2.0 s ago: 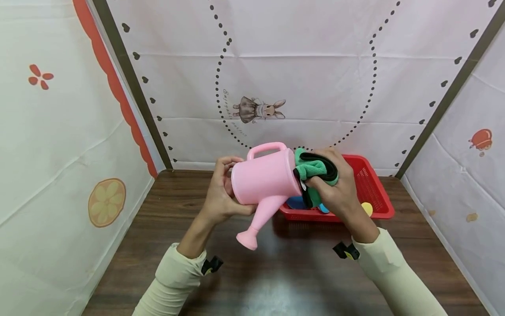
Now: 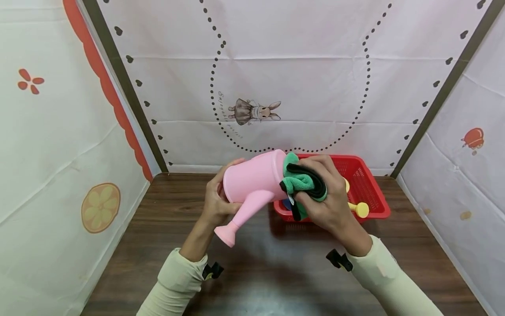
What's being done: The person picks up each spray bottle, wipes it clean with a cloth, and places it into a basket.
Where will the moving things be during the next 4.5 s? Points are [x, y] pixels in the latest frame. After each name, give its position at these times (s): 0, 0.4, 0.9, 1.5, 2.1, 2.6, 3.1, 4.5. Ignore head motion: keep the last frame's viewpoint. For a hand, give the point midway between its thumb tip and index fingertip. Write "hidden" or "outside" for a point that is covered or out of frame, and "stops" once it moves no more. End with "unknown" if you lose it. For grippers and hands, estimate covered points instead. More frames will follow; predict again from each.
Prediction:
pink watering can: [255, 177] [255, 180] [255, 176] [258, 175] [262, 177] [260, 173] [263, 177] [268, 182]
green cloth with black trim: [302, 183] [300, 171] [303, 167] [304, 176] [304, 163] [305, 177] [307, 167] [311, 166]
left hand: [236, 181] [236, 180] [231, 180] [239, 177] [240, 178] [236, 170] [238, 172] [244, 172]
right hand: [286, 177] [283, 163] [286, 160] [287, 168] [287, 157] [287, 170] [289, 161] [293, 160]

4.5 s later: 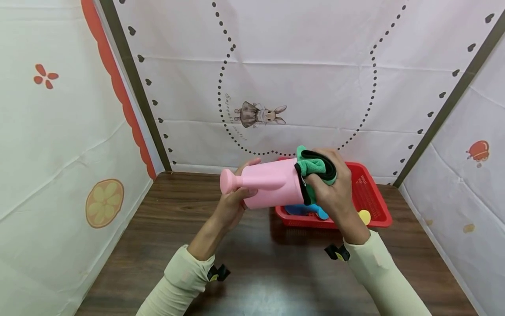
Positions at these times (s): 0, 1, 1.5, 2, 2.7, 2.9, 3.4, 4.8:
pink watering can: [271, 184] [263, 175] [275, 184] [268, 179] stops
green cloth with black trim: [315, 170] [305, 183] [317, 169] [314, 180] [317, 176] [316, 170] [313, 173] [315, 179]
left hand: [248, 173] [238, 166] [249, 186] [244, 181] [248, 183] [248, 184] [245, 180] [244, 178]
right hand: [298, 164] [289, 175] [300, 162] [296, 171] [299, 168] [298, 163] [294, 165] [297, 169]

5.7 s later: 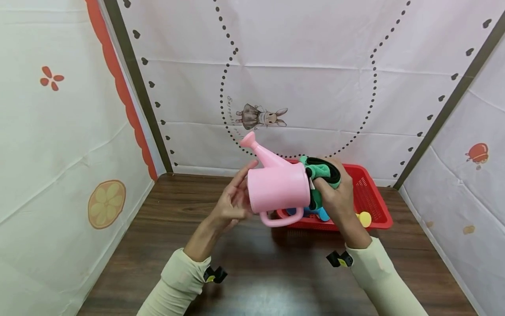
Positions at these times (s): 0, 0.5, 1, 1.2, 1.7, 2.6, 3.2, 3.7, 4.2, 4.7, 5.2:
pink watering can: [278, 187] [276, 186] [272, 180] [274, 181] [262, 187] [266, 187] [262, 188] [258, 191] [265, 189] [260, 189] [260, 189]
green cloth with black trim: [320, 177] [318, 185] [317, 193] [317, 184] [282, 184] [297, 177] [279, 185] [274, 188] [295, 177] [277, 189] [276, 188]
left hand: [246, 187] [251, 186] [250, 185] [252, 185] [258, 189] [253, 189] [261, 190] [260, 191] [253, 190] [259, 191] [257, 189]
right hand: [303, 168] [300, 175] [301, 184] [302, 176] [268, 180] [283, 172] [266, 181] [261, 183] [281, 173] [263, 184] [263, 184]

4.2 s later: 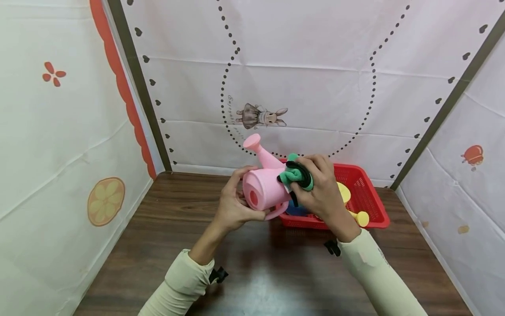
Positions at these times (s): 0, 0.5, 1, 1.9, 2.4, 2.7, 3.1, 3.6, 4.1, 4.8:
green cloth with black trim: [295, 176] [277, 187] [277, 187] [285, 187] [278, 190] [288, 184] [296, 179] [275, 189] [277, 192] [287, 187]
right hand: [281, 172] [264, 183] [264, 183] [271, 183] [264, 186] [275, 180] [282, 174] [261, 186] [263, 189] [273, 184]

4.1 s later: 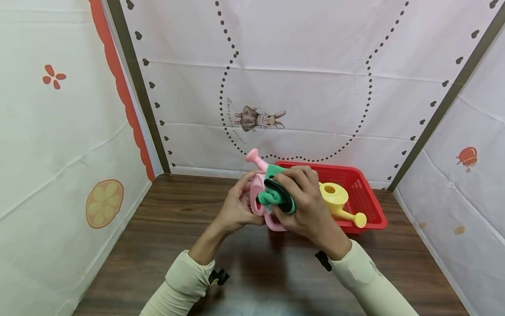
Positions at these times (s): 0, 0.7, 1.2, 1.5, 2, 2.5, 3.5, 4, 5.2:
pink watering can: [260, 194] [263, 186] [263, 190] [271, 194] [272, 199] [271, 199] [276, 201] [285, 207] [299, 190]
green cloth with black trim: [275, 193] [285, 188] [287, 190] [308, 173] [290, 176] [293, 180] [301, 179] [299, 178] [366, 184]
left hand: [255, 195] [254, 188] [255, 192] [260, 201] [261, 206] [262, 206] [265, 205] [276, 206] [288, 191]
right hand: [261, 190] [271, 185] [273, 184] [292, 167] [276, 171] [279, 177] [288, 175] [288, 175] [352, 176]

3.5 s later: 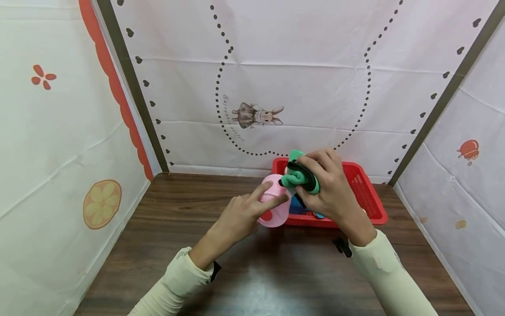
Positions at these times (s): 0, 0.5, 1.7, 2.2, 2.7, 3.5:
pink watering can: [274, 199] [284, 205] [297, 188] [306, 182] [302, 187] [303, 191]
green cloth with black trim: [298, 176] [297, 176] [365, 181] [360, 201] [339, 240] [312, 262]
left hand: [263, 204] [275, 204] [286, 189] [297, 182] [294, 185] [291, 191]
right hand: [285, 172] [285, 173] [351, 173] [345, 192] [323, 228] [299, 257]

